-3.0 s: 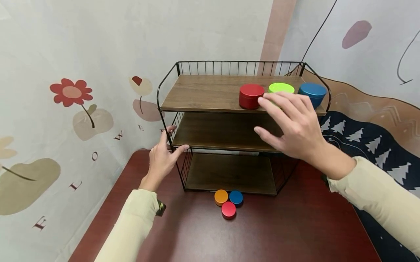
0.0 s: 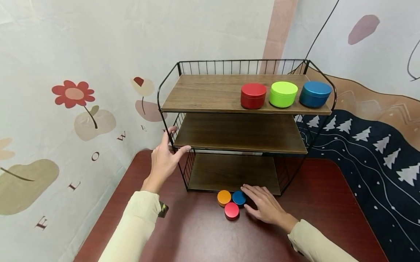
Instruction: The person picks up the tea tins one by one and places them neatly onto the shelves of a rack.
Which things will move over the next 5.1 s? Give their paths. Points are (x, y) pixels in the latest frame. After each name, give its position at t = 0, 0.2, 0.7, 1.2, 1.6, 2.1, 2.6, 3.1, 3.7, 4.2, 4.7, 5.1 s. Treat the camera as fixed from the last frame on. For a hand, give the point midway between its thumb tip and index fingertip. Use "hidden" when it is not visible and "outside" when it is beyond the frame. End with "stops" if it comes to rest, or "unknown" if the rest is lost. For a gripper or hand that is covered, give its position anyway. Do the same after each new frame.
blue round tea tin: (239, 199) (239, 199) (239, 199) (239, 199) (239, 199) (239, 199) (241, 199) (241, 198) (236, 200) (232, 195) (229, 179) (228, 169)
right hand: (237, 197) (236, 199) (236, 198) (234, 200) (233, 200) (234, 200) (236, 200) (236, 200) (231, 202) (226, 197) (223, 181) (222, 171)

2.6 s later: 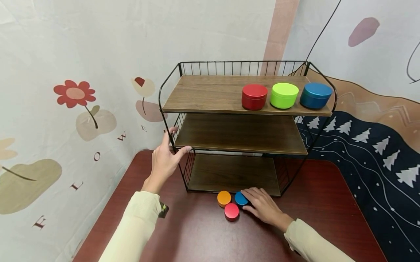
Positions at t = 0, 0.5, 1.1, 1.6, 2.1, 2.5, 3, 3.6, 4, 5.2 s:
blue round tea tin: (241, 199) (241, 199) (236, 201) (233, 195) (230, 179) (229, 169) (228, 148) (228, 118) (229, 100) (228, 96)
right hand: (236, 200) (236, 200) (231, 203) (227, 198) (224, 181) (223, 172) (223, 152) (224, 121) (223, 101) (222, 96)

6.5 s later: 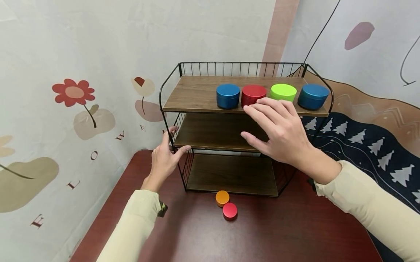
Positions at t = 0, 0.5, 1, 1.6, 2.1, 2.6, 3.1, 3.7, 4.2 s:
right hand: (238, 121) (232, 150) (229, 169) (228, 189) (229, 198) (227, 207) (225, 213) stops

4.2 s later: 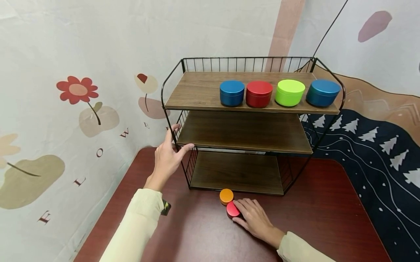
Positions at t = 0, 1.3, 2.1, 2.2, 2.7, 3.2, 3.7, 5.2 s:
red round tea tin: (234, 210) (233, 212) (228, 211) (227, 210) (223, 202) (217, 177) (211, 154) (203, 93)
right hand: (227, 211) (228, 213) (222, 213) (222, 212) (217, 204) (211, 179) (207, 155) (198, 93)

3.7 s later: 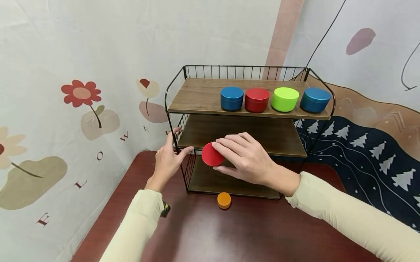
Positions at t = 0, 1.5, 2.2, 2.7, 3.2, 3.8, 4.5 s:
red round tea tin: (213, 154) (205, 98) stops
right hand: (208, 156) (201, 97) (199, 95) (199, 97) (202, 94) (209, 119) (215, 155)

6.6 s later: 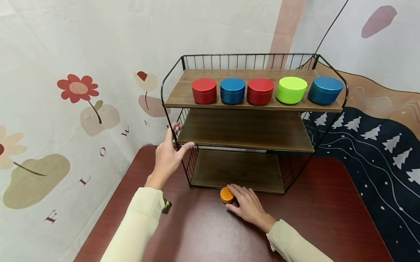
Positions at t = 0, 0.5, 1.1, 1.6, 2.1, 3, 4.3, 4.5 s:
orange round tea tin: (227, 195) (226, 195) (227, 197) (226, 205) (218, 211) (200, 209) (159, 129) (161, 112)
right hand: (221, 196) (220, 196) (220, 198) (219, 204) (213, 209) (197, 207) (165, 127) (163, 112)

